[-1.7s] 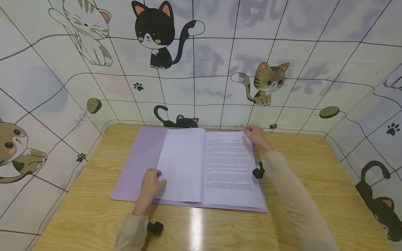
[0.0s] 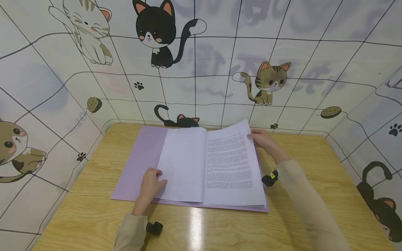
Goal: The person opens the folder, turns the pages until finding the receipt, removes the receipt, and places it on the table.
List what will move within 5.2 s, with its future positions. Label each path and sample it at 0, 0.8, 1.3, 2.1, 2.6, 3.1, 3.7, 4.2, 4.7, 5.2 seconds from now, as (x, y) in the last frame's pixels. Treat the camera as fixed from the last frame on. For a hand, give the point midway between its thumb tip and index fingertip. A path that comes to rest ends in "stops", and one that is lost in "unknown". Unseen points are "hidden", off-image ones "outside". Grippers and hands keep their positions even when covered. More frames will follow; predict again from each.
white page with small print: (231, 165) (230, 163) (227, 161) (218, 157) (212, 155) (203, 154) (198, 157) (194, 158) (187, 160) (184, 163)
left hand: (166, 179) (166, 179) (166, 178) (169, 175) (184, 165) (203, 159) (192, 160) (180, 160) (167, 165) (162, 170)
right hand: (250, 134) (248, 144) (241, 140) (224, 132) (214, 131) (206, 131) (202, 133) (198, 135) (208, 137) (219, 137)

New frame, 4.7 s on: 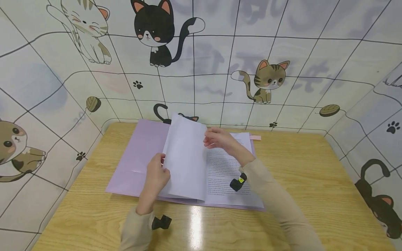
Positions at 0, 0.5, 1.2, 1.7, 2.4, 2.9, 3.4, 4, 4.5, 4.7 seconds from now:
left hand: (166, 164) (162, 169) (160, 173) (159, 174) (161, 177) (164, 177) stops
right hand: (207, 136) (218, 136) (235, 134) (244, 130) (251, 128) (251, 128) (252, 130) (251, 132) (251, 135) (249, 136)

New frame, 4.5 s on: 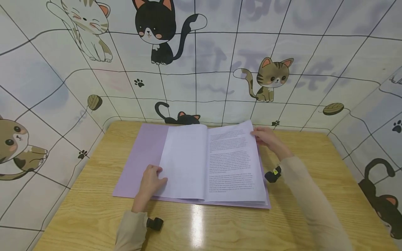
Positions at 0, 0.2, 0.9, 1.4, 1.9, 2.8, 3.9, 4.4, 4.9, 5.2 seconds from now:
white page with small print: (234, 162) (233, 162) (232, 159) (228, 156) (222, 153) (217, 152) (204, 151) (199, 151) (196, 154) (193, 156)
left hand: (166, 176) (166, 176) (166, 176) (166, 176) (166, 176) (167, 176) (194, 178) (198, 168) (185, 162) (178, 162)
right hand: (253, 133) (252, 135) (245, 137) (237, 132) (227, 128) (218, 126) (206, 127) (199, 127) (195, 130) (194, 132)

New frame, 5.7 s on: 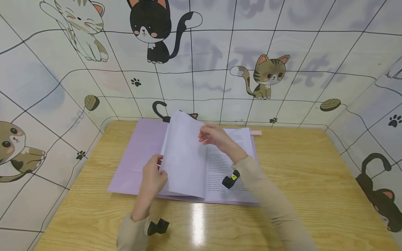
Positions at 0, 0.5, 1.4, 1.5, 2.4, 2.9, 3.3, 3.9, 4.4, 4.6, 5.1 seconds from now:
white page with small print: (229, 165) (229, 165) (229, 165) (229, 165) (231, 162) (230, 161) (229, 160) (228, 158) (227, 155) (226, 154) (221, 152)
left hand: (164, 165) (160, 169) (158, 172) (159, 173) (159, 177) stops
right hand: (203, 131) (211, 131) (233, 129) (236, 128) (253, 122) (253, 122) (251, 123) (247, 127) (243, 130) (240, 131) (233, 132)

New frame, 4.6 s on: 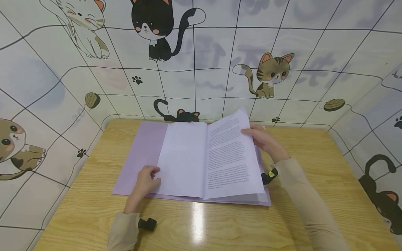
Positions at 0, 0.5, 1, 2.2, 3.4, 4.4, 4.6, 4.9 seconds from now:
white page with small print: (231, 156) (228, 154) (220, 151) (200, 149) (190, 153) (188, 157) (187, 157) (184, 157)
left hand: (161, 175) (161, 176) (161, 176) (162, 176) (183, 162) (171, 163) (167, 163) (162, 165)
right hand: (242, 131) (235, 132) (223, 129) (201, 128) (185, 133) (181, 135) (183, 135) (191, 132)

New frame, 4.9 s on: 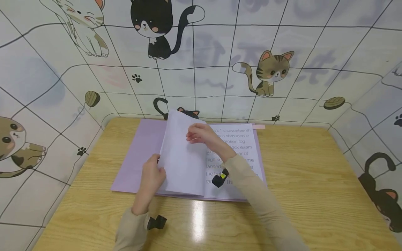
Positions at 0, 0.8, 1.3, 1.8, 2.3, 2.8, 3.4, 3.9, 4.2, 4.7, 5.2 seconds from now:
left hand: (162, 163) (161, 168) (162, 169) (161, 170) (162, 172) stops
right hand: (191, 131) (212, 129) (227, 131) (241, 128) (249, 123) (253, 119) (253, 120) (253, 120) (253, 122) (250, 126) (245, 131)

